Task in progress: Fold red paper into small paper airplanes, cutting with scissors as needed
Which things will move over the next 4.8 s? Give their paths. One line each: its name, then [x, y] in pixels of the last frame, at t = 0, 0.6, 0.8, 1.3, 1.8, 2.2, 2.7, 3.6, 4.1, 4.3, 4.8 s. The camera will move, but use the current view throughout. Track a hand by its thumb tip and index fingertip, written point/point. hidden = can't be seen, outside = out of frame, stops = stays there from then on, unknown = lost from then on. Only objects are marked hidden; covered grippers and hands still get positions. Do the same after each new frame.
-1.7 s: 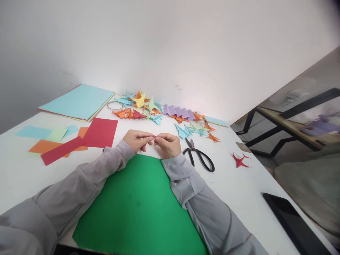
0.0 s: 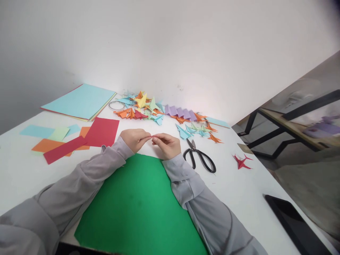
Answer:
right hand: [152, 138]/[153, 137] [152, 139]/[149, 140] [152, 139]/[148, 141] [151, 140]/[149, 141] [151, 139]/[149, 141] [150, 140]/[149, 142] [150, 140]/[150, 142] [152, 140]/[149, 143] [150, 141]/[148, 143] [150, 141]/[148, 144] [150, 141]/[148, 139]

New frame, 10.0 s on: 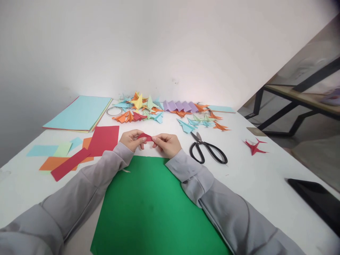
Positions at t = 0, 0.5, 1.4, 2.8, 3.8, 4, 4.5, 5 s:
small folded red paper: [146, 137] [144, 143] [148, 140] [146, 135] [149, 136] [147, 132] [151, 136] [154, 136]
right hand: [152, 136]/[152, 142] [149, 140]/[152, 147] [151, 139]/[153, 145] [155, 134]/[157, 142] [159, 130]/[162, 136] [161, 128]/[160, 123] [153, 138]/[151, 135] [150, 145]/[153, 138]

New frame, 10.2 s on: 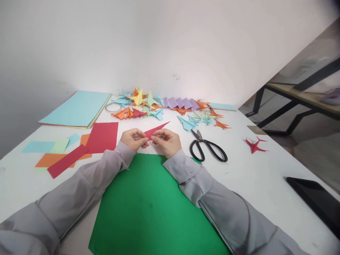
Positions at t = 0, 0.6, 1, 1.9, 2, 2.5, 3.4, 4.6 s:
left hand: [151, 139]/[145, 137] [152, 138]/[146, 138] [152, 139]/[146, 137] [151, 138]/[147, 137] [151, 139]/[147, 138] [151, 140]/[148, 138] [149, 139]/[141, 136] [151, 139]/[143, 129]

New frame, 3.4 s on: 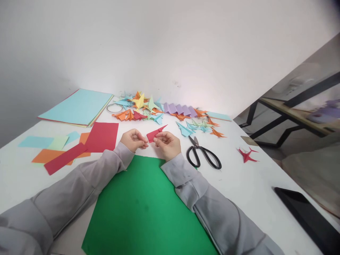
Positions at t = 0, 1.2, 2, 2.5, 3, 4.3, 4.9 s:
small folded red paper: [154, 134] [151, 136] [149, 132] [149, 138] [143, 133] [146, 134] [146, 135]
left hand: [149, 142]/[141, 138] [151, 141]/[144, 131] [144, 133]/[137, 122] [149, 139]/[149, 137] [150, 139]/[150, 138] [151, 140]/[147, 139] [149, 138]/[148, 137]
right hand: [153, 138]/[157, 136] [150, 144]/[152, 140] [155, 136]/[158, 136] [150, 139]/[152, 138] [149, 141]/[151, 139] stops

